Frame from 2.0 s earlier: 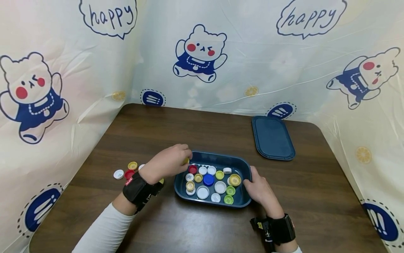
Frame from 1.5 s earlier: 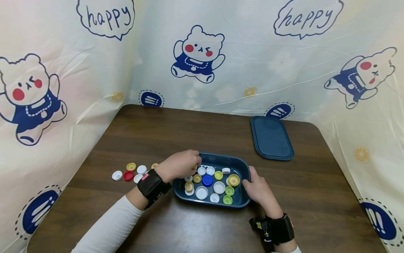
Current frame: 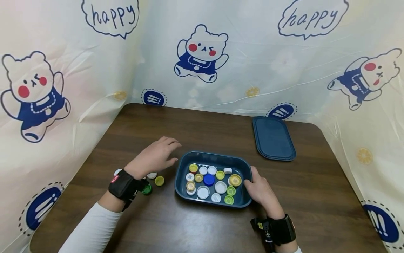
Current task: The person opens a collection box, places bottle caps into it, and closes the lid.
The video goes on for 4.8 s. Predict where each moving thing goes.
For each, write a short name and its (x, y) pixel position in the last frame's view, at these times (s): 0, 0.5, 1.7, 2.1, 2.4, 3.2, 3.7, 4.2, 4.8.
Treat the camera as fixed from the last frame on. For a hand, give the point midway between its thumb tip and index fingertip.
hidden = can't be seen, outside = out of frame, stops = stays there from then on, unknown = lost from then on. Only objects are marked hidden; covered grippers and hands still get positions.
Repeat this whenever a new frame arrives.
gold and white bottle cap: hidden hidden hidden (170, 157) (183, 158) (205, 171) stops
left hand: (173, 154) (155, 158) (156, 166) (166, 159) (179, 160) (202, 173) (205, 174) (204, 173) (175, 157)

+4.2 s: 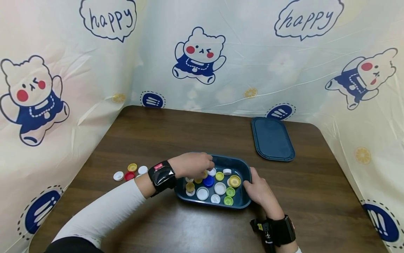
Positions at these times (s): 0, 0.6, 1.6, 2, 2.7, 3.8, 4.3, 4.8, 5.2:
gold bottle cap: (132, 167) (132, 167) (132, 167) (132, 167) (132, 166) hidden hidden (222, 176) (220, 178)
left hand: (203, 175) (174, 159) (131, 162) (130, 168) (132, 168) (169, 163) (207, 174) (216, 179) (215, 180)

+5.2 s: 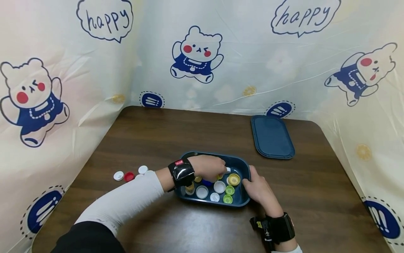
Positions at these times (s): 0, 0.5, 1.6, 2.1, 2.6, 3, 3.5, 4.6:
white bottle cap: (119, 176) (119, 176) (119, 176) (119, 176) (119, 175) (117, 175) (132, 163) (211, 170)
left hand: (214, 179) (196, 160) (127, 166) (120, 175) (119, 178) (117, 177) (130, 165) (204, 173)

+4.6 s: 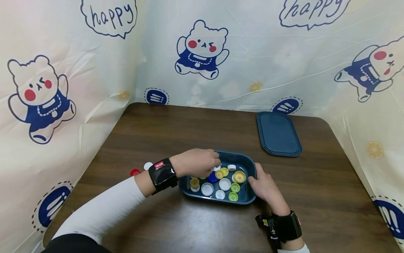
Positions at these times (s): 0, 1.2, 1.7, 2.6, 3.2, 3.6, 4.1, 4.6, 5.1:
red bottle cap: (135, 172) (135, 172) (135, 172) (134, 172) (135, 172) (134, 173) (142, 162) (186, 161) (212, 182)
left hand: (209, 171) (211, 168) (179, 154) (134, 171) (134, 174) (133, 175) (139, 167) (183, 167) (209, 184)

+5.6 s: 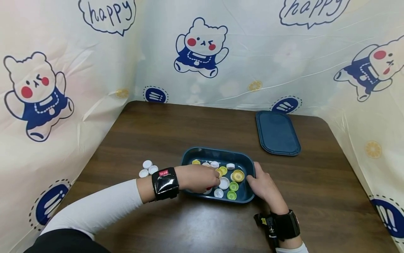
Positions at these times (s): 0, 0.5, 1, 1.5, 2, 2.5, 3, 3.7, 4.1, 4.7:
white bottle cap: (147, 164) (147, 164) (147, 164) (147, 164) (147, 164) (147, 163) (148, 164) (162, 152) (198, 158) (225, 181)
left hand: (207, 191) (208, 189) (183, 160) (147, 157) (145, 163) (146, 165) (146, 167) (160, 156) (196, 163) (222, 183)

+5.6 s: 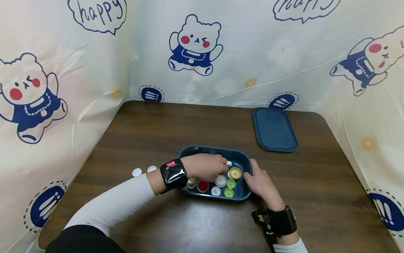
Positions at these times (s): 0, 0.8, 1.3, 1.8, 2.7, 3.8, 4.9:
white bottle cap: (137, 172) (137, 172) (137, 172) (134, 173) (140, 163) (215, 170) (218, 190)
left hand: (215, 178) (171, 160) (149, 163) (135, 172) (138, 166) (213, 175) (216, 195)

